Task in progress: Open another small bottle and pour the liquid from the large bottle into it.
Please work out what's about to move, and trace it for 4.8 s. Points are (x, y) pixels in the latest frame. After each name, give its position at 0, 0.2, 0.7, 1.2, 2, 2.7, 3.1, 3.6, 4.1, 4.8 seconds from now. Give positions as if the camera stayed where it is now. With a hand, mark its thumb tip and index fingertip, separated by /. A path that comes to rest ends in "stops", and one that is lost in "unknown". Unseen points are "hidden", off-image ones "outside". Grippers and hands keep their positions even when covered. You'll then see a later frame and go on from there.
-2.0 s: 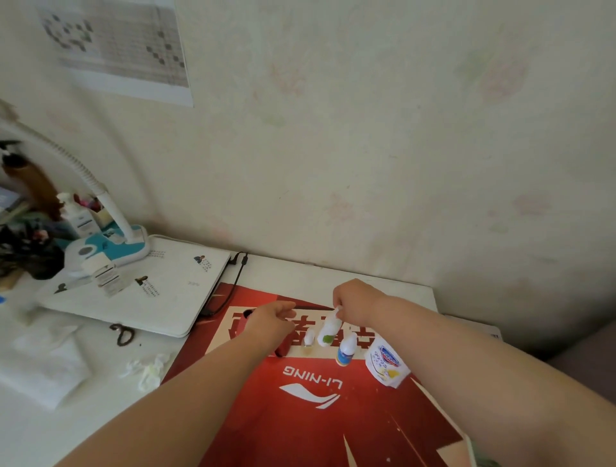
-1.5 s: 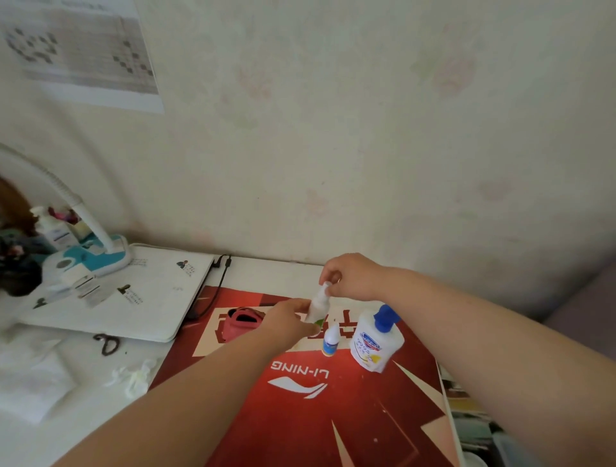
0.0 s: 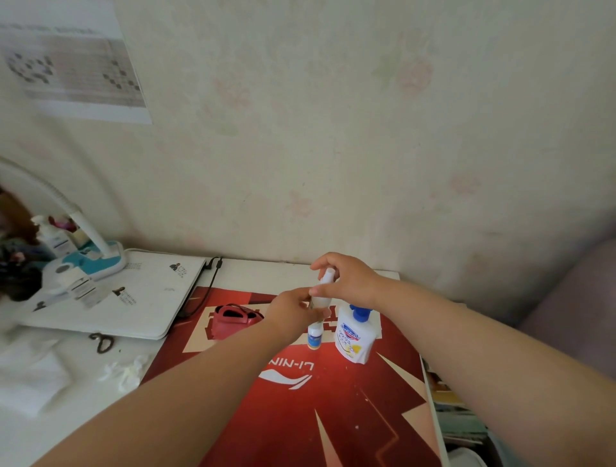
white spray cap with dip tube: (329, 275) (327, 276) (322, 278) (322, 279) (323, 278) (319, 275) (318, 274) (319, 273) (322, 278) (353, 248)
right hand: (308, 289)/(308, 265) (311, 291)/(307, 267) (317, 292)/(309, 269) (321, 293)/(312, 259) (318, 292)/(308, 264) (311, 290)/(304, 264) (313, 289)/(308, 263) (307, 289)/(311, 260) (311, 293)/(313, 264) (341, 249)/(345, 243)

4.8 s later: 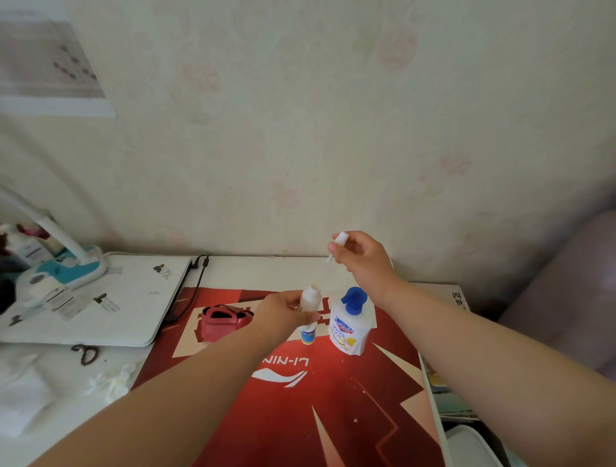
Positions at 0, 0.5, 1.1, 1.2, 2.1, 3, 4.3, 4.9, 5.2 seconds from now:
small translucent white bottle: (309, 302) (312, 302) (305, 295) (304, 295) (288, 297) (282, 304) (310, 340) (329, 326) (328, 322)
white spray cap with dip tube: (340, 241) (352, 244) (361, 269) (360, 279) (338, 354) (339, 377) (299, 380) stops
left hand: (317, 312)/(308, 291) (320, 311)/(309, 291) (314, 305)/(302, 288) (313, 303)/(301, 288) (299, 304)/(285, 289) (293, 314)/(279, 299) (316, 358)/(313, 350) (337, 335)/(328, 322) (338, 329)/(323, 311)
right hand: (328, 242)/(331, 236) (338, 244)/(343, 241) (347, 271)/(354, 262) (346, 281)/(353, 269) (328, 350)/(338, 350) (339, 380)/(340, 378) (341, 344)/(336, 339) (358, 276)/(349, 275) (350, 275)/(341, 269)

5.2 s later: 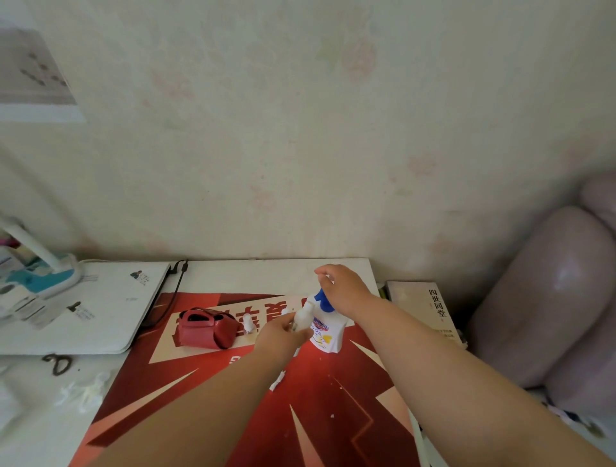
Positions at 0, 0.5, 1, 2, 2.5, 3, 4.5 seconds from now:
small translucent white bottle: (302, 320) (304, 313) (306, 308) stops
left hand: (311, 326)/(298, 309) (312, 321)/(302, 303) (310, 318)/(306, 299) stops
right hand: (322, 273)/(315, 268) (324, 276)/(322, 286) (313, 274)/(313, 292) (314, 275)/(313, 292) (317, 272)/(308, 289) (324, 301)/(324, 282) (317, 270)/(321, 289)

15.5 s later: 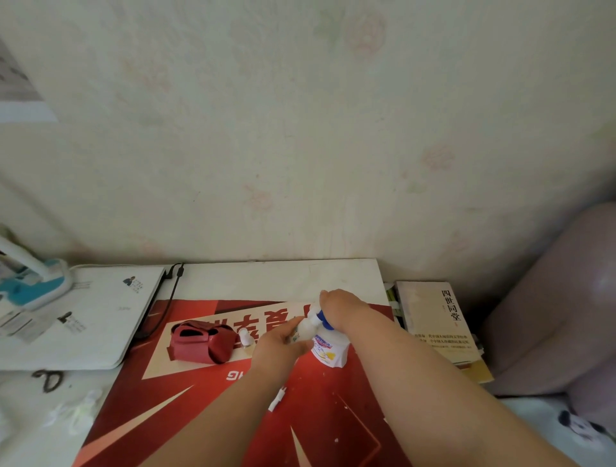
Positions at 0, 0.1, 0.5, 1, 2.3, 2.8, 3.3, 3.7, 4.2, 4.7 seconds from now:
right hand: (331, 320)/(328, 301) (330, 321)/(326, 300) (328, 323)/(323, 297) (330, 324)/(326, 297) (331, 319)/(326, 301) (331, 322)/(327, 307) (329, 322)/(326, 311) (331, 323)/(325, 299) (316, 283)/(325, 298) (325, 282)/(333, 303)

